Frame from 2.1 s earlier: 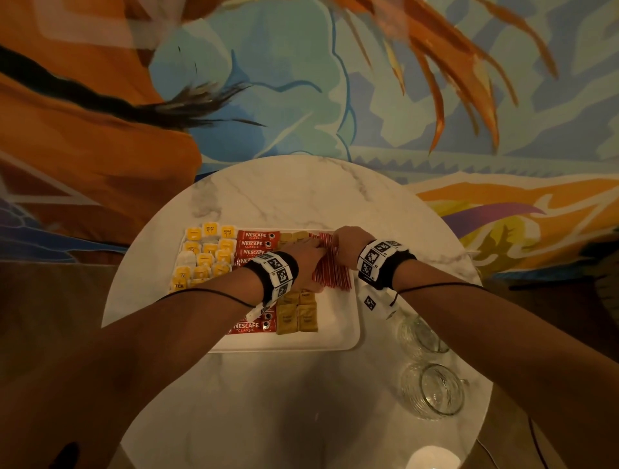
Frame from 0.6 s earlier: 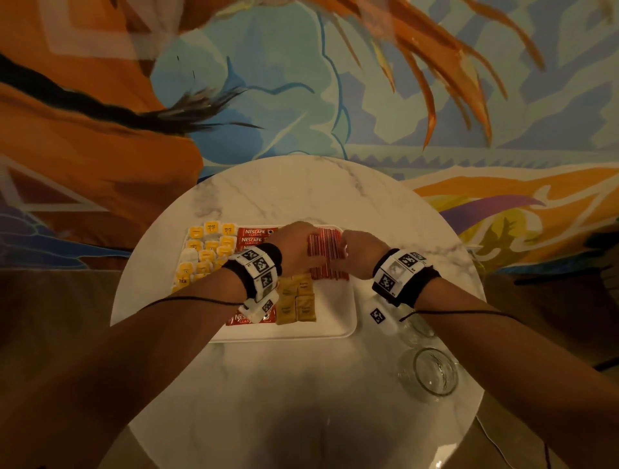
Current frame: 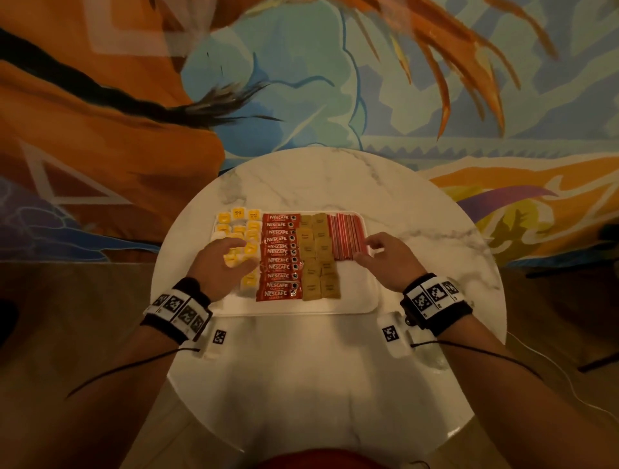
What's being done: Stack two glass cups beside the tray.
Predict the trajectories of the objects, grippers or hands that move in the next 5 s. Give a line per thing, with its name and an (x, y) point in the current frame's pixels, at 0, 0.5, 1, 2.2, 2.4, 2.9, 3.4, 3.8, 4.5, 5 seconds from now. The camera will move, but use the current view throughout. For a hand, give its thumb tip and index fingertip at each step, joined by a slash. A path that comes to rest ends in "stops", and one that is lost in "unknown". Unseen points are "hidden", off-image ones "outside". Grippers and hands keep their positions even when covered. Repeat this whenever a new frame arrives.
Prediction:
white tray of sachets: (293, 261) (287, 261) (279, 269) (282, 203) (290, 202) (293, 203) (291, 203) (287, 194) (284, 189) (286, 189)
left hand: (256, 261)/(246, 245) (219, 280)/(198, 264) (210, 277)/(211, 281) (225, 209)/(215, 209) (240, 207)/(230, 208) (248, 214)/(219, 213) (242, 249)/(224, 222) (229, 238)/(219, 225) (226, 226)/(218, 220) (226, 222)/(215, 215)
right hand: (355, 254)/(365, 240) (346, 284)/(371, 268) (338, 286)/(366, 285) (330, 257)/(341, 209) (339, 251)/(353, 209) (327, 240)/(359, 213) (333, 242)/(358, 227) (332, 231)/(356, 217) (330, 225)/(348, 220) (332, 223)/(347, 219)

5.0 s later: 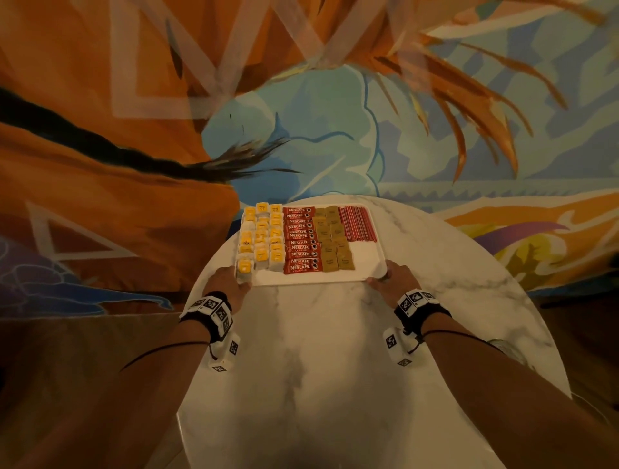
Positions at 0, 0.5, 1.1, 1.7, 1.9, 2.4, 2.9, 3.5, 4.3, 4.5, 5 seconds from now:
clear glass cup with handle: (499, 361) (499, 361) (499, 361) (492, 347) (495, 340) (439, 335) (419, 319) (404, 297) (407, 252) (408, 229) (404, 230)
clear glass cup with handle: (502, 418) (502, 418) (502, 418) (502, 418) (502, 418) (506, 421) (471, 357) (408, 276) (418, 281) stops
left hand: (249, 281)/(237, 273) (274, 293)/(256, 275) (449, 346)/(440, 321) (504, 372)/(482, 324) (518, 365)/(484, 313) (460, 357)/(427, 317) (439, 338)/(404, 301) (422, 314)/(390, 281) (415, 260)/(397, 238) (418, 238)/(399, 217) (414, 241)/(390, 221)
right hand: (365, 279)/(377, 272) (380, 272)/(394, 252) (499, 319)/(488, 300) (499, 334)/(486, 332) (500, 324)/(490, 324) (548, 463)/(490, 403) (499, 383)/(462, 350) (416, 292)/(402, 271) (425, 248)/(420, 247) (422, 225)/(418, 226) (417, 230)/(415, 227)

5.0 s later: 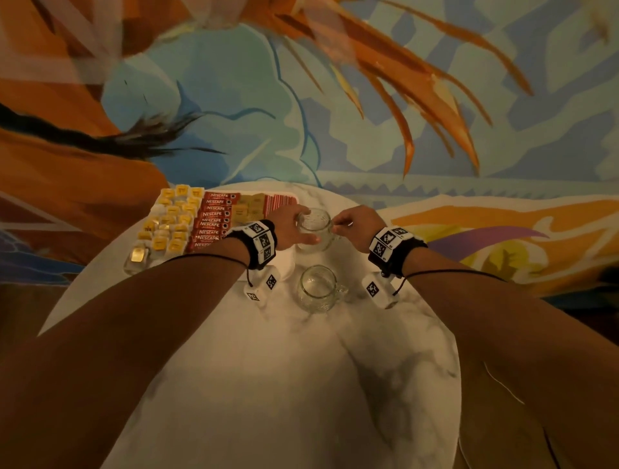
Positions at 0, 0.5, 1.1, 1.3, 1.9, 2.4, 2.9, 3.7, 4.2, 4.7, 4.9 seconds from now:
clear glass cup with handle: (314, 228) (316, 235) (315, 219) (316, 210) (316, 203) stops
clear glass cup with handle: (318, 287) (318, 287) (318, 287) (318, 287) (318, 287) (318, 287) (318, 287) (315, 246) (316, 238) stops
left hand: (323, 242)/(310, 215) (317, 244)/(308, 214) (310, 224)/(306, 202) (312, 214)/(306, 193) (311, 208)/(306, 187) (310, 207)/(293, 182) (308, 281)/(307, 258) (312, 253)/(306, 230) (314, 218)/(300, 198) (321, 226)/(310, 202) (316, 242)/(308, 217)
right hand: (332, 229)/(333, 225) (337, 234)/(336, 227) (334, 216)/(333, 215) (336, 207)/(334, 207) (336, 201)/(333, 202) (340, 201)/(341, 196) (340, 274)/(336, 272) (337, 245)/(333, 243) (342, 207)/(340, 199) (335, 213)/(336, 206) (336, 232)/(336, 229)

